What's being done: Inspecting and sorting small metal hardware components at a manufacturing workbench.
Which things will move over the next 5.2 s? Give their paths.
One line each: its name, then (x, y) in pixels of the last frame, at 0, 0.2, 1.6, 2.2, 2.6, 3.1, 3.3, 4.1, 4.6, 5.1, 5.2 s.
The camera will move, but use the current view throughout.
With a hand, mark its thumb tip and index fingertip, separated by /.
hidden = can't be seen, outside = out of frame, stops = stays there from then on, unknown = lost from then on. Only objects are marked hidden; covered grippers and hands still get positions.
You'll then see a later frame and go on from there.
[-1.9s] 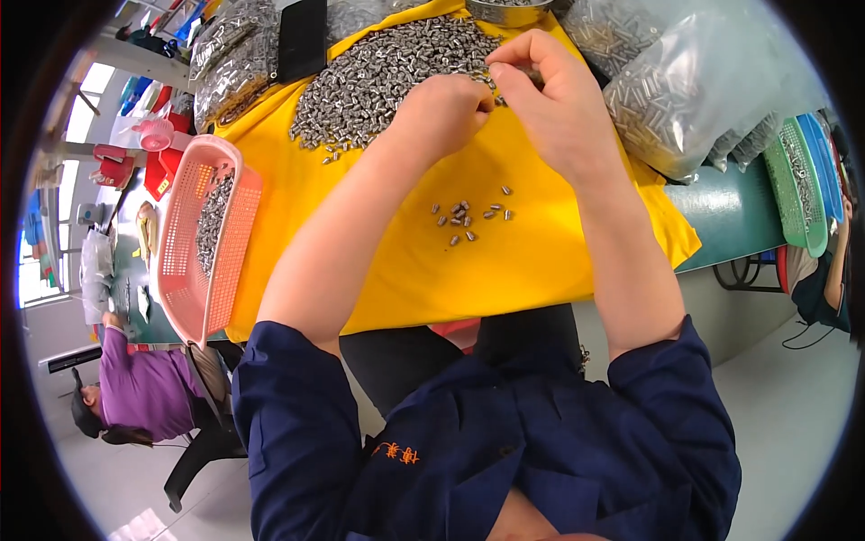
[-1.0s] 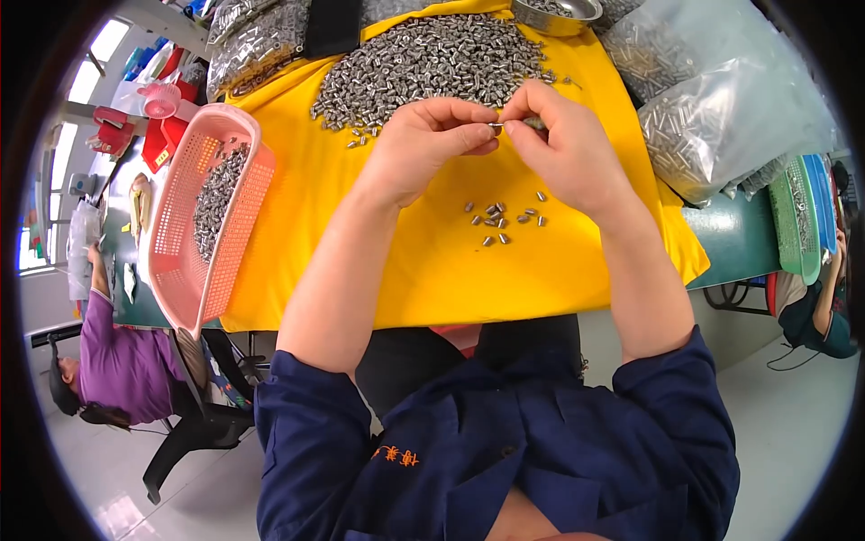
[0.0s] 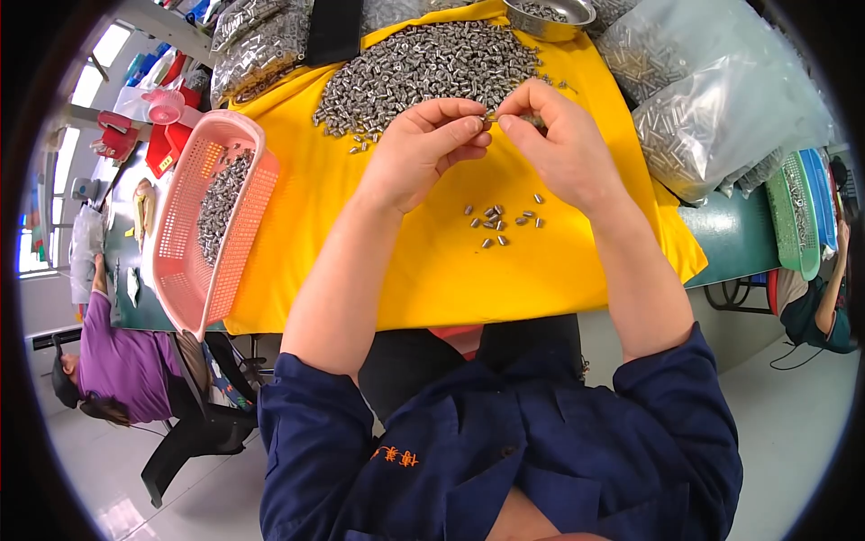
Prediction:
green-handled pin gauge: (528, 119) (526, 121) (527, 125) (523, 125) (556, 100) (553, 92) (548, 93) (523, 107) hidden hidden hidden
small bunch of metal caps: (496, 219) (496, 219) (496, 219) (496, 219) (496, 219) (508, 218) (513, 217) (439, 255) hidden hidden hidden
left hand: (470, 119)/(479, 109) (473, 120)/(481, 112) (481, 129)/(485, 116) (484, 128)/(488, 117) (470, 126)/(473, 120) (540, 209)/(543, 196) (527, 224)/(526, 214) (450, 255)/(447, 249) (485, 258)/(483, 247) (485, 272)/(483, 267) (484, 273)/(482, 267)
right hand: (507, 120)/(506, 117) (506, 123)/(506, 120) (511, 128)/(515, 126) (509, 126)/(511, 120) (531, 99)/(533, 95) (525, 86)/(526, 82) (521, 86)/(523, 83) (503, 107)/(501, 100) (546, 178)/(530, 171) (549, 186)/(534, 181) (516, 165)/(504, 160)

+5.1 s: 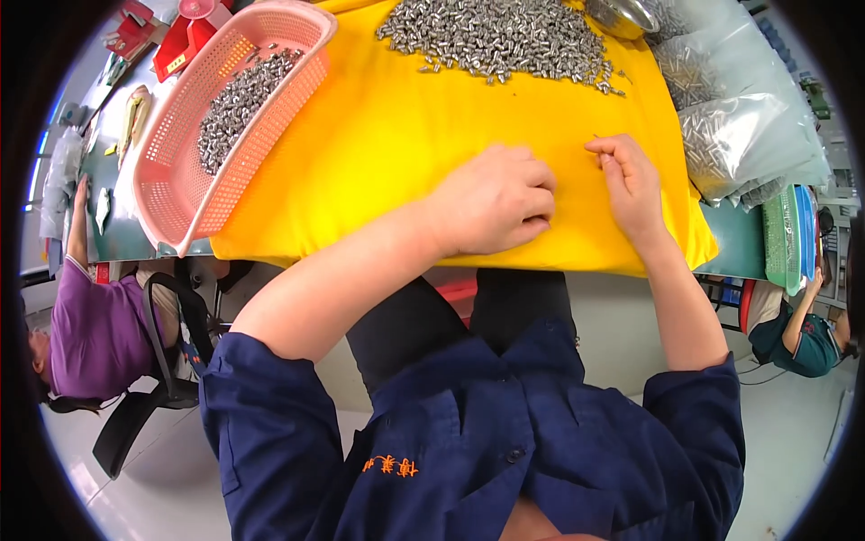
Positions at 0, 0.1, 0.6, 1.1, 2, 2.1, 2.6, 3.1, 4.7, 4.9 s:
green-handled pin gauge: hidden hidden hidden hidden hidden hidden (551, 80) (568, 85) (564, 94) (565, 94)
left hand: (537, 220)/(538, 213) (536, 221)/(537, 214) (541, 225)/(541, 218) (541, 225)/(541, 218) (525, 165)/(525, 156) (498, 106)/(495, 97) (472, 84)/(466, 77) (502, 94)/(503, 88) (523, 94)/(525, 83) (522, 92)/(525, 84)
right hand: (605, 152)/(592, 145) (583, 125)/(571, 119) (519, 94)/(519, 92) (531, 105)/(529, 104) (556, 42)/(543, 35) (551, 56)/(538, 51) (540, 72)/(528, 71) (547, 81)/(544, 82) (553, 95)/(558, 92) (555, 94)/(557, 90)

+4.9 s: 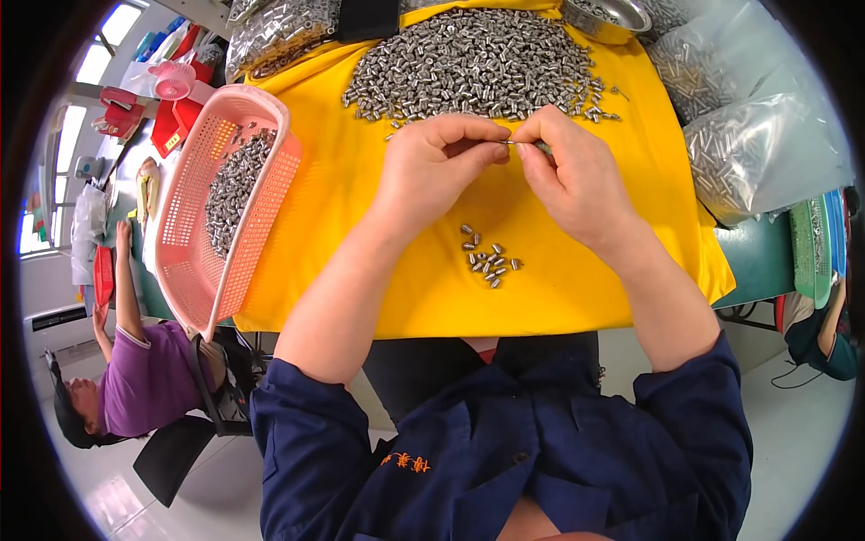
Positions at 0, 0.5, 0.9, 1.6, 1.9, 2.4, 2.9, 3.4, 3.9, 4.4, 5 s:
green-handled pin gauge: (539, 146) (558, 133) (542, 147) (556, 135) (551, 137) (574, 145) (545, 133) (560, 123) (554, 129) (544, 144) (547, 136)
small metal cap: hidden hidden hidden (478, 127) (503, 135) (542, 140) hidden hidden hidden hidden hidden
left hand: (496, 147)/(500, 134) (488, 138)/(490, 125) (499, 147)/(501, 134) (467, 129)/(469, 119) (486, 131)/(492, 121) (522, 137)/(525, 132) (477, 122)/(479, 119) (463, 139)/(468, 129) (489, 146)/(490, 137) (501, 149)/(505, 135) (481, 130)/(489, 119)
right hand: (528, 148)/(530, 143) (539, 136)/(543, 133) (530, 148)/(535, 144) (539, 137)/(544, 133) (531, 138)/(534, 133) (550, 141)/(548, 140) (529, 130)/(531, 125) (539, 123)/(539, 116) (536, 129)/(535, 123) (530, 150)/(533, 144) (530, 134)/(530, 128)

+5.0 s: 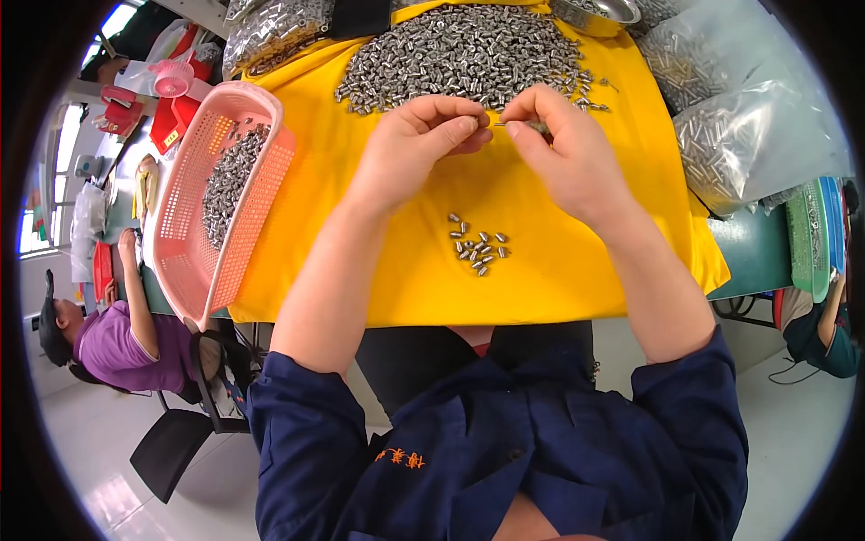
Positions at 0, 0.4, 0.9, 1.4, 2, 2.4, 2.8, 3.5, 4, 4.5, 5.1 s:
green-handled pin gauge: (532, 126) (534, 129) (531, 128) (554, 110) (553, 111) (545, 124) (528, 132) (542, 125) (537, 126) (561, 107) (548, 121)
left hand: (468, 121)/(476, 111) (474, 125)/(483, 116) (479, 122)/(483, 118) (464, 119)/(465, 107) (465, 112)/(464, 105) (488, 124)/(495, 113) (494, 133)/(499, 120) (478, 118)/(486, 111) (487, 120)/(487, 113) (440, 145)/(439, 132) (483, 135)/(487, 127)
right hand: (515, 124)/(516, 118) (516, 128)/(515, 123) (518, 128)/(521, 123) (538, 114)/(538, 105) (535, 111)/(532, 103) (525, 125)/(525, 121) (519, 134)/(525, 129) (522, 125)/(521, 121) (521, 126)/(523, 122) (538, 105)/(537, 101) (530, 118)/(529, 113)

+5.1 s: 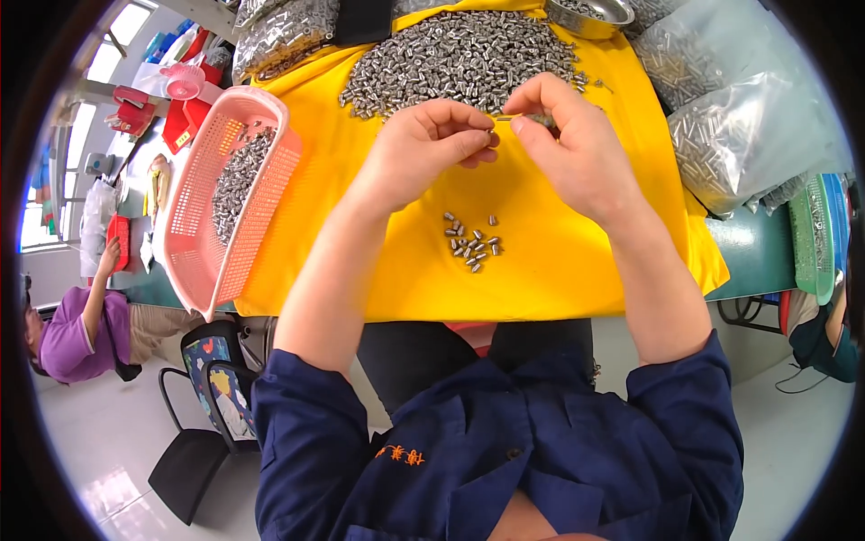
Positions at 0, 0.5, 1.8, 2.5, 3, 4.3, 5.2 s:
green-handled pin gauge: (538, 119) (525, 131) (527, 128) (534, 119) (558, 95) (512, 120) (510, 127)
left hand: (478, 135)/(482, 127) (484, 138)/(489, 126) (476, 118)/(489, 114) (481, 193)/(490, 182) (473, 204)/(479, 193) (441, 132)/(440, 127) (439, 145)/(438, 139)
right hand: (521, 116)/(520, 112) (513, 136)/(517, 133) (512, 129)/(516, 127) (512, 116)/(513, 114) (527, 96)/(526, 95) (499, 123)/(502, 114) (496, 129)/(497, 120)

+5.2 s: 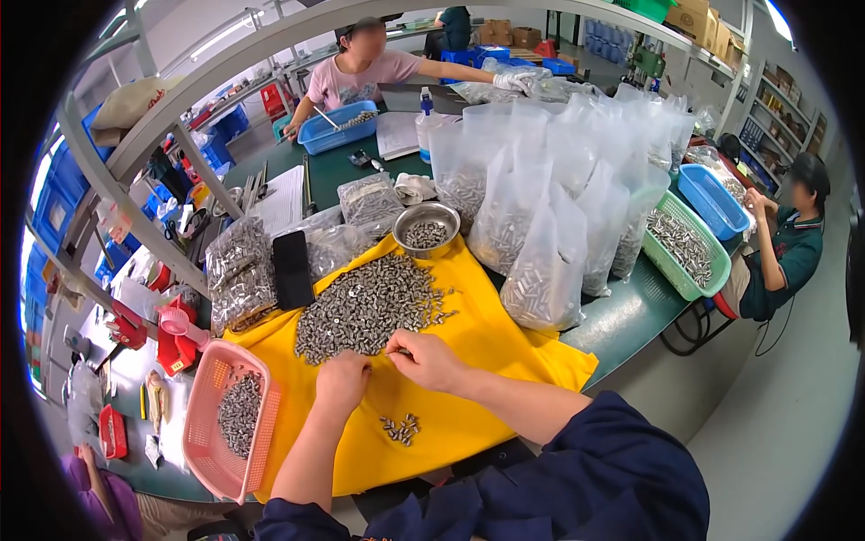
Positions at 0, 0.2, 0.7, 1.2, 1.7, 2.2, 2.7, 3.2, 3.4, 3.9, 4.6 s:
green-handled pin gauge: (401, 352) (400, 351) (398, 349) (413, 339) (410, 358) (405, 361) (405, 359) (397, 359) (395, 361) (406, 353) (405, 348)
small metal cap: hidden hidden hidden (381, 353) (391, 363) (396, 362) (396, 360) (395, 359) hidden hidden hidden
left hand: (367, 370)/(366, 366) (365, 370)/(363, 365) (367, 367)/(366, 359) (376, 358)/(376, 348) (387, 368)/(388, 356) (392, 366)/(393, 357) (393, 365)/(392, 355) (394, 366)/(393, 357) (387, 363)/(386, 355) (376, 363)/(379, 354) (377, 357)/(381, 351)

